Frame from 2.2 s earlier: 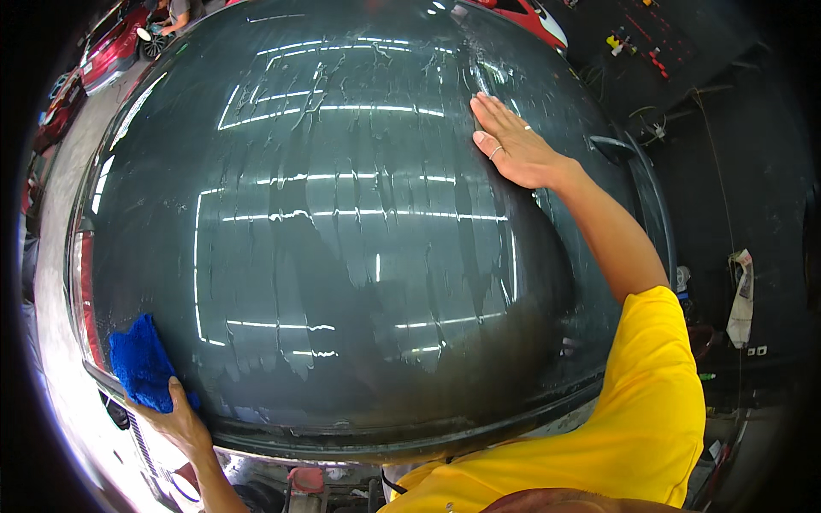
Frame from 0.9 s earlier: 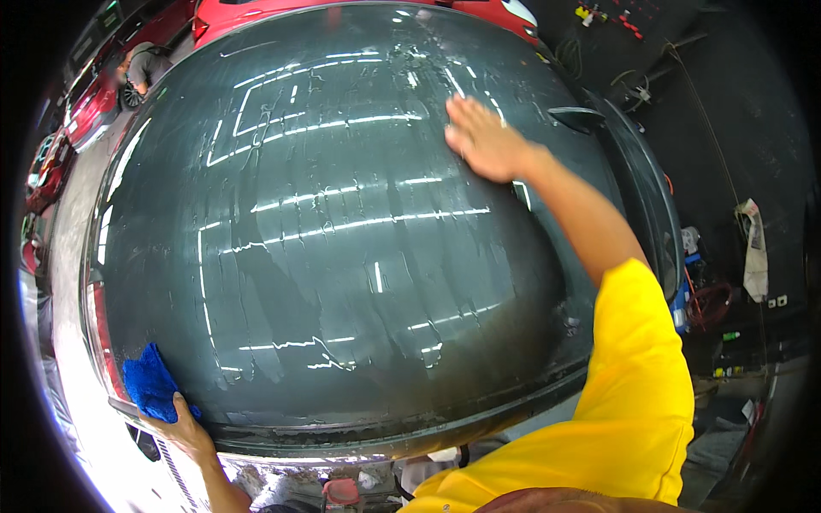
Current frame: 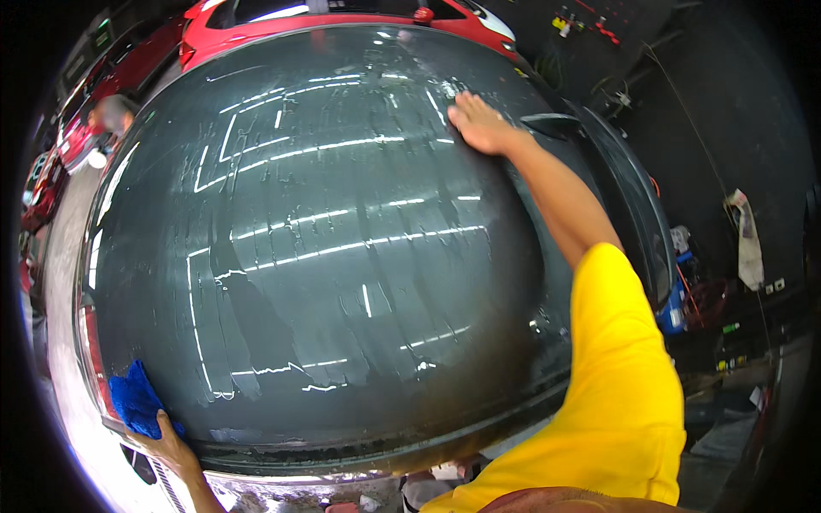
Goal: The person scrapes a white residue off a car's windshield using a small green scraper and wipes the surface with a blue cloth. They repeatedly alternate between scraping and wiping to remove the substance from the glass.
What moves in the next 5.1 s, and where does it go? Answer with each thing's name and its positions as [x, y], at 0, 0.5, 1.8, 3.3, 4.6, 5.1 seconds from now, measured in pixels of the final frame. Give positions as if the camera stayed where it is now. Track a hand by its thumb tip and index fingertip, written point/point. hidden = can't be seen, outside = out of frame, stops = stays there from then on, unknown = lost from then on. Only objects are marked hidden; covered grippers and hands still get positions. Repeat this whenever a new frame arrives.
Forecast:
blue microfiber cloth: [136, 399] [132, 394] [126, 384] [130, 363] [139, 386] [135, 388]
left hand: [150, 408]/[121, 415] [147, 406]/[117, 409] [141, 395]/[116, 395] [149, 373]/[119, 377] [171, 396]/[133, 398] [170, 400]/[132, 399]
right hand: [460, 116]/[467, 100] [491, 108]/[496, 98] [546, 172]/[552, 151] [561, 334]/[576, 296] [258, 433]/[237, 381] [236, 412]/[221, 355]

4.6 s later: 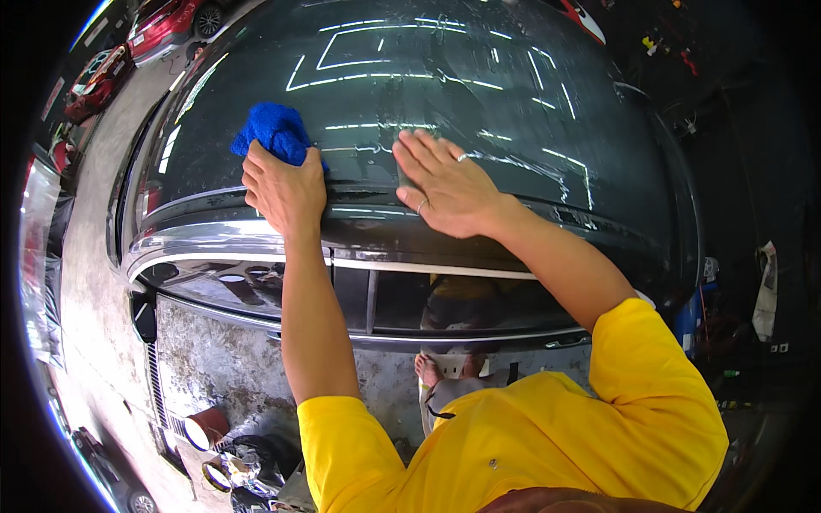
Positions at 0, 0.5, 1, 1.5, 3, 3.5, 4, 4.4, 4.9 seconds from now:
left hand: [308, 151]/[256, 144] [307, 151]/[254, 144] [313, 148]/[267, 143] [407, 174]/[378, 172] [334, 165]/[326, 135] [342, 166]/[332, 132] [330, 186]/[330, 148] [333, 180]/[331, 145] [340, 172]/[341, 133]
right hand: [402, 191]/[402, 145] [387, 169]/[393, 125] [416, 152]/[413, 124] [552, 145]/[501, 144] [403, 96]/[408, 68] [396, 60]/[411, 41] [381, 53]/[392, 35] [383, 67]/[392, 49] [441, 15]/[456, 11]

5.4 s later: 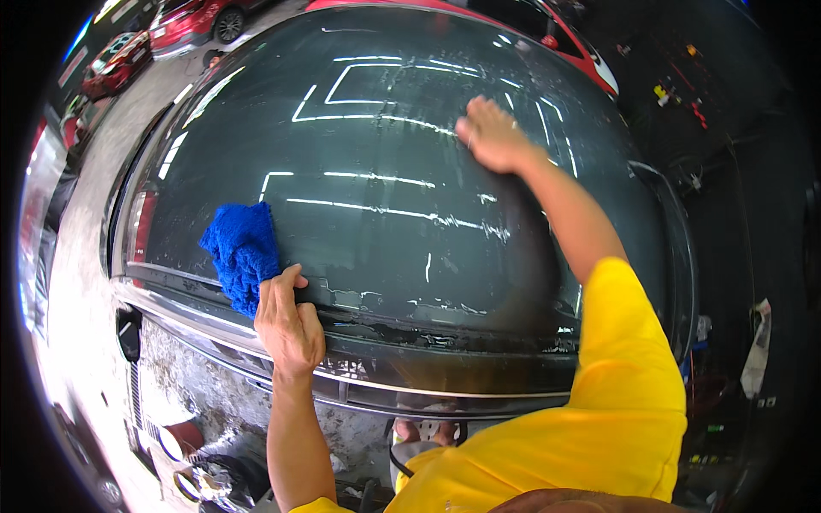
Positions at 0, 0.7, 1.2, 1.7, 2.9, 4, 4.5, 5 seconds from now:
small grey-green scraper pad: hidden hidden [549, 304] hidden hidden [597, 277] [605, 282] [612, 287]
left hand: [298, 306]/[295, 267] [297, 304]/[298, 269] [296, 296]/[299, 262] [292, 306]/[292, 270] [275, 305]/[275, 270] [262, 315]/[260, 281] [251, 298]/[250, 265] [254, 296]/[255, 262]
right hand: [461, 124]/[472, 103] [501, 128]/[514, 109] [537, 326]/[550, 277] [545, 205]/[559, 174] [559, 133]/[575, 125] [584, 292]/[605, 255] [596, 190]/[610, 177] [610, 199]/[624, 186]

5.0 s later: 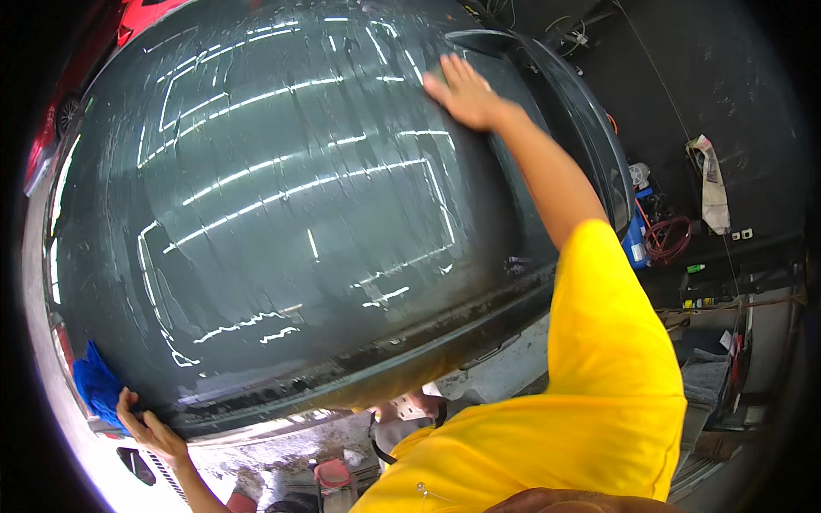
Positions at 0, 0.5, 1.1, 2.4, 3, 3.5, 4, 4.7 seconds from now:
small grey-green scraper pad: [477, 197] [492, 197] [512, 215] [498, 113] [517, 138] [491, 62] [558, 227] hidden
left hand: [142, 416]/[123, 389] [146, 426]/[126, 401] [141, 428]/[122, 404] [146, 424]/[128, 405] [141, 426]/[128, 408] [130, 419]/[117, 402] [132, 406]/[120, 386] [137, 402]/[126, 384]
right hand: [424, 85]/[448, 59] [477, 223]/[493, 163] [500, 244]/[515, 187] [489, 122]/[501, 97] [510, 151]/[516, 120] [491, 63]/[490, 55] [559, 253]/[554, 226] [506, 237]/[514, 202]

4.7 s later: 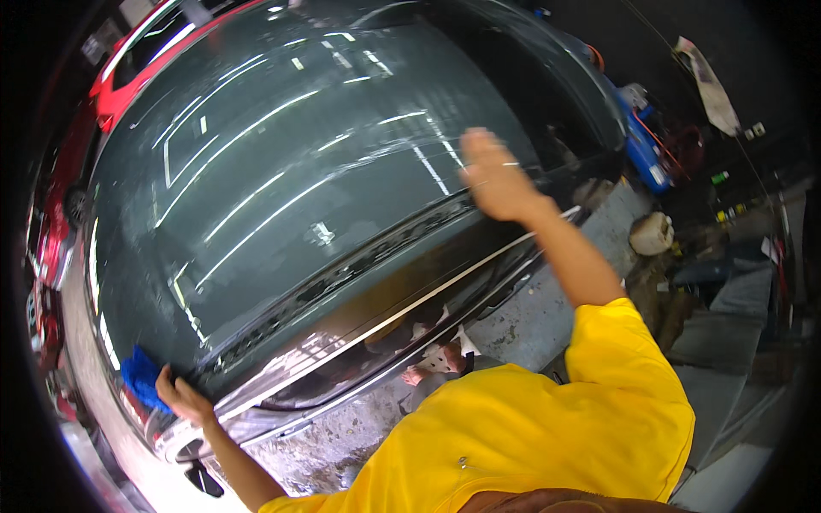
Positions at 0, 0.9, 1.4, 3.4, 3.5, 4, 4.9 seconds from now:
blue microfiber cloth: [142, 378] [145, 362] [140, 362] [143, 355] [142, 363] [144, 360] [150, 369]
left hand: [175, 379]/[166, 366] [161, 369]/[139, 376] [159, 366]/[140, 374] [163, 367]/[141, 373] [164, 371]/[142, 378] [164, 372]/[140, 375] [171, 381]/[147, 386]
right hand: [467, 170]/[470, 138] [249, 291]/[219, 271] [174, 339]/[154, 319] [142, 241]/[140, 211] [170, 318]/[154, 286] [127, 173]/[130, 152] [148, 233]/[143, 212]

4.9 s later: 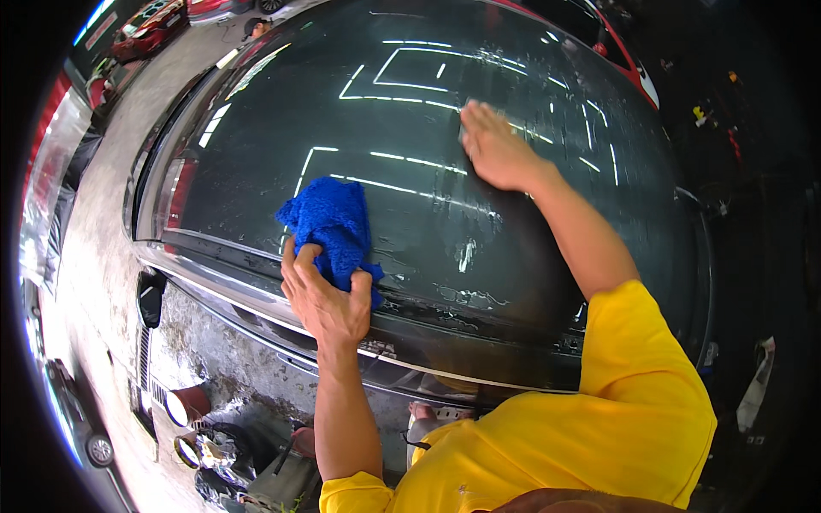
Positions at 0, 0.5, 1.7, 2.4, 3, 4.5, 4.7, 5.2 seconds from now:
blue microfiber cloth: [330, 230] [332, 224] [330, 229] [329, 228] [321, 231] [306, 231] [308, 216] [307, 220]
left hand: [351, 272]/[314, 244] [349, 270]/[315, 239] [344, 274]/[308, 245] [339, 273]/[306, 243] [326, 273]/[295, 245] [312, 269]/[277, 240] [312, 256]/[282, 229] [311, 260]/[280, 231]
right hand: [466, 136]/[468, 110] [490, 115]/[487, 95] [536, 180]/[528, 151] [567, 163]/[570, 134] [589, 211]/[592, 176] [626, 182]/[631, 164] [628, 159]/[632, 147] [624, 153]/[628, 138]

